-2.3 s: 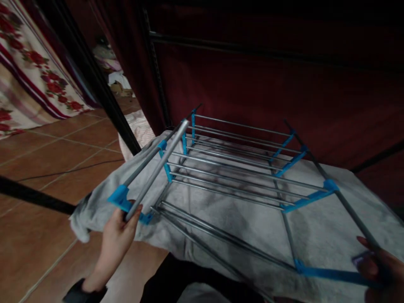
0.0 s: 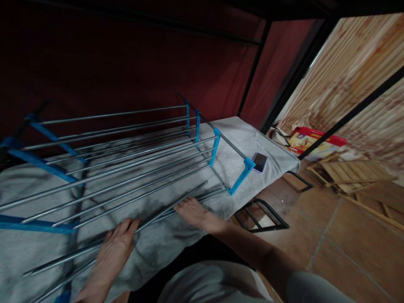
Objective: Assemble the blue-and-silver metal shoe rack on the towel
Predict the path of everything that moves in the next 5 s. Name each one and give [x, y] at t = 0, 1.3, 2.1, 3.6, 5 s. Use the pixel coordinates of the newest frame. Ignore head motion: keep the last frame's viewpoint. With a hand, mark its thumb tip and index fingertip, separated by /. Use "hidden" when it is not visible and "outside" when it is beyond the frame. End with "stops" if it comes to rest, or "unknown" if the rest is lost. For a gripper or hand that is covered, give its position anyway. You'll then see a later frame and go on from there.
blue-and-silver metal shoe rack: [142, 167] [149, 162] [150, 166] [150, 180] [140, 183]
silver metal rod: [136, 227] [163, 221] stops
silver metal rod: [148, 226] [172, 230] [179, 235] stops
silver metal rod: [145, 221] hidden hidden [167, 210] [167, 210]
left hand: [126, 236]/[142, 222] [171, 235]/[171, 227] [176, 243]/[182, 231] [176, 242]/[182, 232] outside
right hand: [179, 210]/[175, 209] [235, 202]/[237, 192] [235, 196]/[232, 195] [223, 219]/[223, 209] [147, 265]/[128, 268]

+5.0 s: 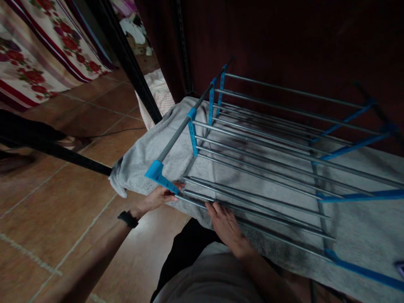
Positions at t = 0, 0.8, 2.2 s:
silver metal rod: [246, 223] [243, 214] [255, 228]
left hand: [179, 199]/[181, 192] [180, 196]/[183, 191] [175, 197]/[171, 180]
right hand: [216, 216]/[206, 204] [217, 213]/[206, 202] [249, 209]/[247, 207]

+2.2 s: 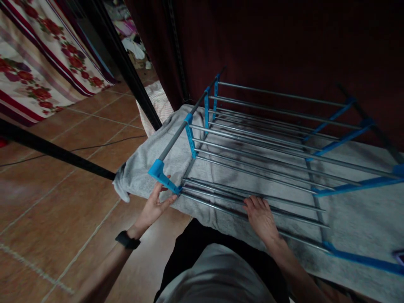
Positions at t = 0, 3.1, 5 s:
blue-and-silver metal shoe rack: [256, 156] [266, 160] [312, 152]
silver metal rod: [251, 202] [291, 233] [273, 209]
left hand: [176, 196]/[172, 181] [157, 156]/[166, 153] unknown
right hand: [248, 206]/[246, 205] [272, 233]/[252, 207] [261, 217]/[251, 199]

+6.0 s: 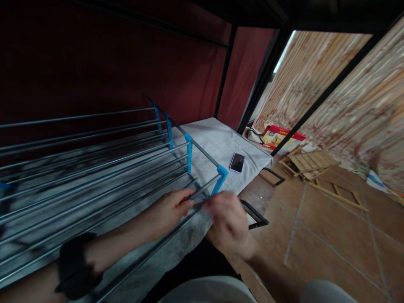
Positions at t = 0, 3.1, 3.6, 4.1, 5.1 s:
blue-and-silver metal shoe rack: [114, 173] [121, 173] [121, 172] [118, 165] [130, 168]
silver metal rod: hidden hidden [158, 235] [163, 228] [163, 228]
right hand: [213, 219]/[203, 213] [213, 158]/[205, 167] [216, 156]/[206, 167] [223, 153]/[205, 158] [219, 154]/[208, 169]

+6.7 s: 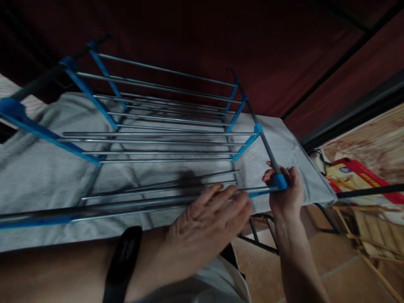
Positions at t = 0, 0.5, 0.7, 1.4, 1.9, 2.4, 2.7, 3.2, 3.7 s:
silver metal rod: [164, 189] [163, 189] [165, 189] [177, 187] [166, 207] [167, 211] [167, 218] [169, 214] [168, 212]
left hand: [229, 221]/[249, 211] [191, 191]/[199, 183] [197, 189]/[201, 179] [205, 189]/[215, 181] [201, 204]/[211, 197] [199, 205]/[210, 198] [195, 210]/[201, 201] [199, 209]/[206, 200] [198, 207]/[206, 199]
right hand: [296, 167]/[272, 166] [265, 189]/[259, 187] [258, 193]/[254, 193] [259, 195]/[254, 195] [252, 203]/[254, 197] [245, 205]/[242, 197] [245, 204]/[243, 196] [249, 202]/[247, 193] [248, 201]/[247, 190]

